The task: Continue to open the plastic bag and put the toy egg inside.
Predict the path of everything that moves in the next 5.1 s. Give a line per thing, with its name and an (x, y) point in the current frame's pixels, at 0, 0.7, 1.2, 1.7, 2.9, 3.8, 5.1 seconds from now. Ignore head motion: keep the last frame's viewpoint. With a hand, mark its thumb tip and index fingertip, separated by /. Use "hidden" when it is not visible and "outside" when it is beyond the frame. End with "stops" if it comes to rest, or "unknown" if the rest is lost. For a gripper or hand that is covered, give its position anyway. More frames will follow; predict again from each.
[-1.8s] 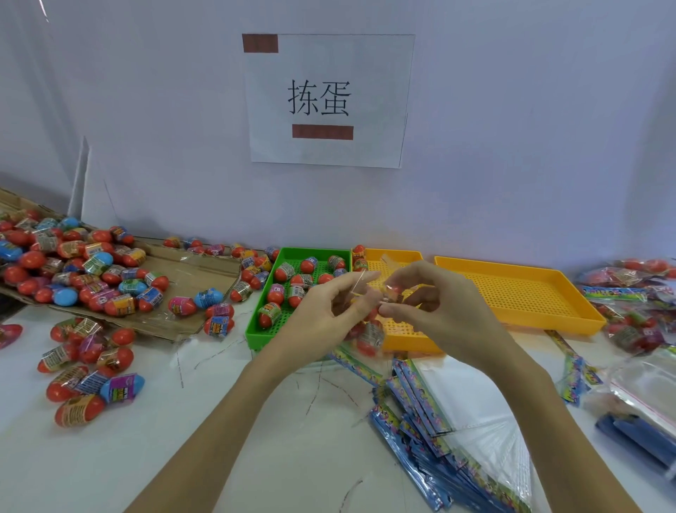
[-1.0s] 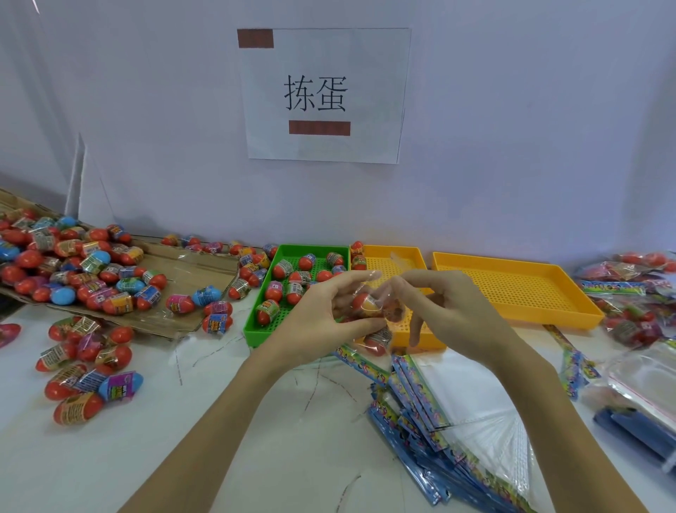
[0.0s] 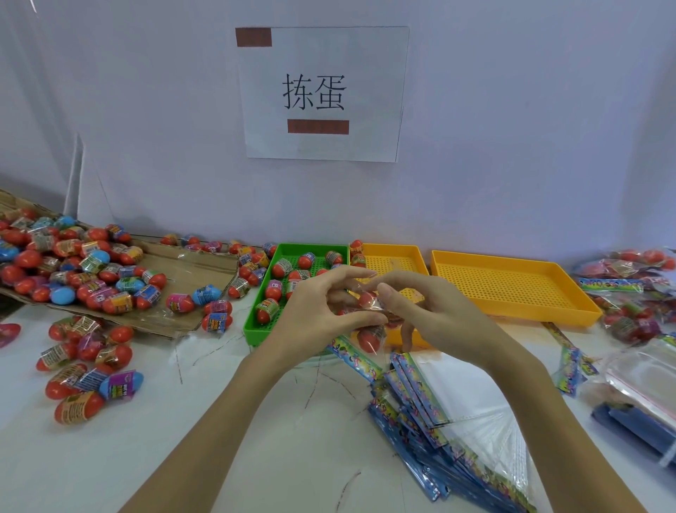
clear plastic bag of toy eggs: (369, 324) (370, 311) (365, 297) (366, 316) (367, 312) (372, 338) (367, 348)
left hand: (385, 317)/(375, 271) (376, 297)/(370, 261) (370, 293)/(357, 254) (370, 288)/(371, 277) (346, 270)/(343, 269) (358, 283)/(365, 278) (368, 296)/(381, 292)
right hand: (377, 288)/(363, 285) (390, 277)/(383, 271) (387, 290)/(383, 273) (390, 284)/(384, 284) (400, 272)/(389, 277) (374, 278)/(375, 274) (382, 290)/(382, 291)

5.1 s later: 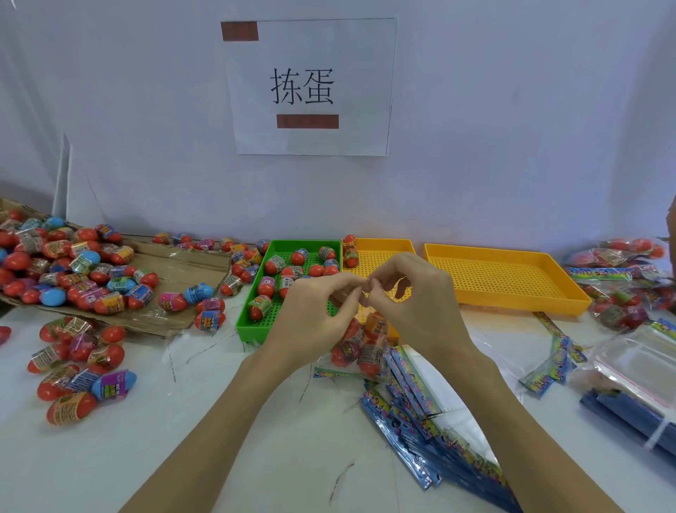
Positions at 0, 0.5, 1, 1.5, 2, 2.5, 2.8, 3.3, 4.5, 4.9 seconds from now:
clear plastic bag of toy eggs: (359, 342) (360, 333) (359, 324) (359, 322) (365, 322) (370, 327) (372, 327) (367, 327) (368, 324) (365, 330)
left hand: (359, 289)/(372, 285) (342, 282)/(354, 282) (333, 278)/(345, 278) (332, 276)/(345, 273) (344, 292)/(346, 275) (337, 288)/(339, 282) (336, 292)/(339, 281) (330, 291)/(337, 278) (337, 288)/(341, 280) (369, 285)/(368, 288)
right hand: (373, 283)/(373, 285) (419, 260)/(419, 265) (478, 281)/(472, 276) (413, 260)/(410, 269) (386, 287)/(385, 292) (400, 285)/(396, 288) (406, 287)/(395, 280) (404, 291)/(396, 283) (396, 288)/(396, 277) (378, 279)/(373, 262)

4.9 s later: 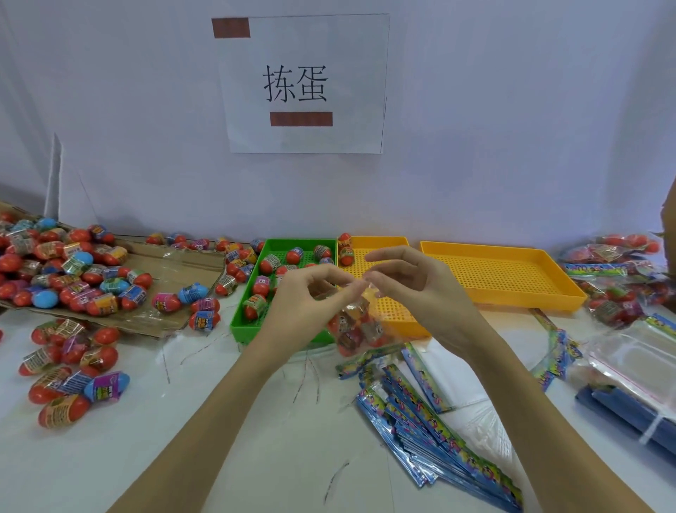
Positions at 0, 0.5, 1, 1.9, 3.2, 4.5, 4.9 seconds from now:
clear plastic bag of toy eggs: (359, 329) (358, 326) (359, 304) (365, 277) (354, 318) (356, 290) (350, 242)
left hand: (363, 284)/(362, 286) (351, 275)/(349, 281) (322, 265)/(332, 268) (338, 266)/(351, 270) (338, 265)/(339, 272) (330, 254)/(331, 251) (313, 247)/(323, 243)
right hand: (372, 277)/(367, 261) (362, 284)/(359, 289) (384, 271)/(384, 276) (399, 259)/(396, 265) (377, 282)/(374, 292) (387, 262)/(390, 272) (390, 252)/(380, 266)

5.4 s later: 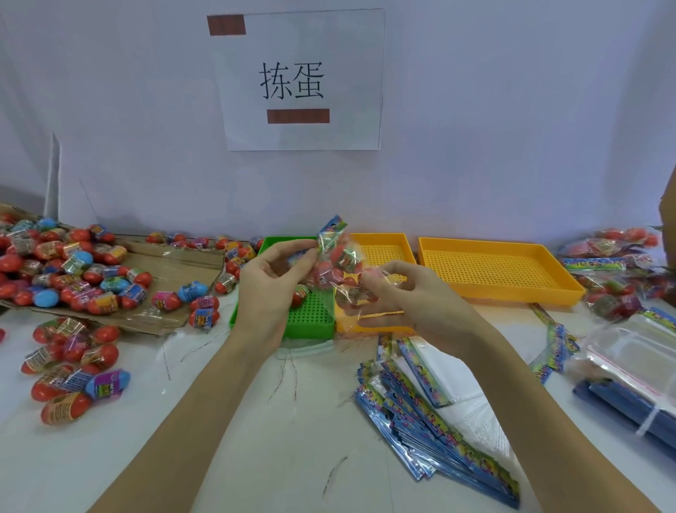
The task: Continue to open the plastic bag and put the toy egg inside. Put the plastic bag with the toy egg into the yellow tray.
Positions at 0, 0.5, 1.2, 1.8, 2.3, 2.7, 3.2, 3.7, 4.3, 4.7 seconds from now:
clear plastic bag of toy eggs: (340, 267) (344, 262) (364, 308) (365, 300) (371, 296) (604, 194) (620, 250) stops
clear plastic bag with colorful header: hidden hidden (454, 368) (454, 368) (454, 368) (454, 368) (441, 367) (366, 277) (355, 271) (358, 276)
left hand: (313, 257)/(314, 244) (337, 266)/(335, 259) (350, 285)/(354, 283) (332, 273)/(336, 272) (339, 273)/(339, 261) (408, 329)/(417, 309) (409, 347)/(419, 345) (341, 260)/(342, 257) (337, 270)/(325, 250) (343, 268)/(344, 260)
right hand: (363, 274)/(362, 277) (372, 262)/(356, 269) (388, 239)/(362, 265) (389, 259)/(389, 272) (377, 272)/(376, 278) (487, 214)/(449, 220) (440, 240)/(423, 246) (397, 272)/(397, 265) (403, 260)/(400, 265) (447, 228)/(381, 286)

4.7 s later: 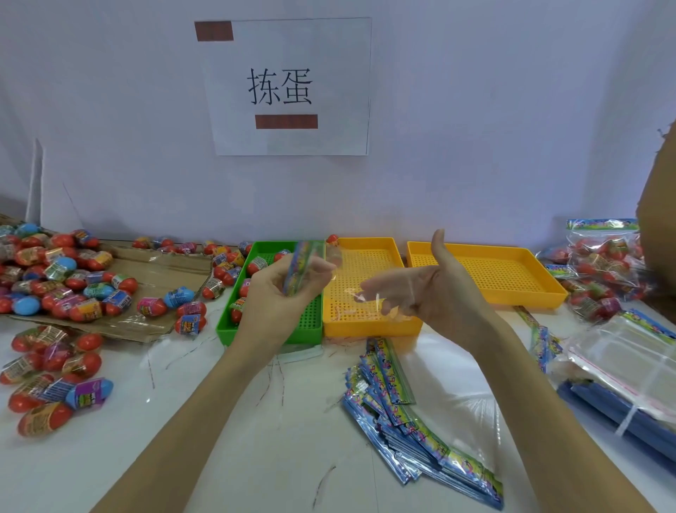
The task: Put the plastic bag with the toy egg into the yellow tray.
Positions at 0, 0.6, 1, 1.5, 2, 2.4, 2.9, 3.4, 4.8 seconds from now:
clear plastic bag with colorful header: (344, 281) (355, 283) (350, 281) (348, 284) (332, 288) (278, 267) (289, 285) (319, 304) (324, 319)
red toy egg with printed label: (334, 256) (334, 256) (334, 256) (334, 256) (334, 256) (334, 256) (335, 258) (372, 242) (336, 288)
left hand: (330, 273)/(331, 265) (309, 254)/(321, 255) (341, 287)/(324, 257) (332, 291)/(315, 259) (345, 301)/(340, 276) (291, 261)/(276, 259) (309, 279)/(288, 262) (344, 302)/(324, 248) (353, 302)/(348, 254)
right hand: (432, 233)/(368, 291) (386, 273)/(383, 264) (374, 277)/(361, 283) (372, 270)/(369, 280) (339, 290)/(337, 294) (364, 263)/(352, 262) (331, 270)/(331, 255) (385, 247)/(379, 234) (354, 280)/(348, 272)

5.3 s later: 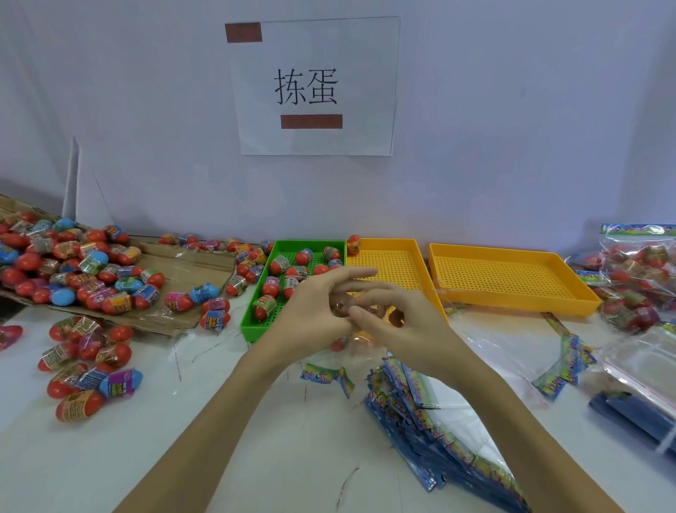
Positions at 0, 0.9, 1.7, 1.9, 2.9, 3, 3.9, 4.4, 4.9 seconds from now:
clear plastic bag with colorful header: (340, 344) (312, 284) (319, 287) (319, 289) (348, 299) (349, 299) (352, 295) (354, 292) (358, 293)
red toy egg with printed label: (340, 341) (308, 295) (314, 305) (317, 306) hidden hidden (345, 281) (347, 277) (350, 280)
red toy egg with printed label: (353, 245) (353, 245) (363, 252) (377, 238) (385, 291) (385, 294) (383, 306) (379, 302) (374, 299)
left hand: (363, 320)/(375, 268) (320, 260)/(312, 254) (317, 254)/(325, 263) (333, 259)/(331, 268) (379, 294)/(366, 271) (377, 289)/(365, 269) (357, 289)/(355, 271) (363, 288)/(353, 260) (368, 288)/(373, 283)
right hand: (351, 310)/(342, 312) (374, 271)/(365, 255) (363, 258)/(360, 246) (373, 236)/(374, 231) (386, 311)/(380, 285) (388, 312)/(384, 287) (391, 300)/(395, 300) (387, 297)/(383, 291) (392, 292)/(384, 284)

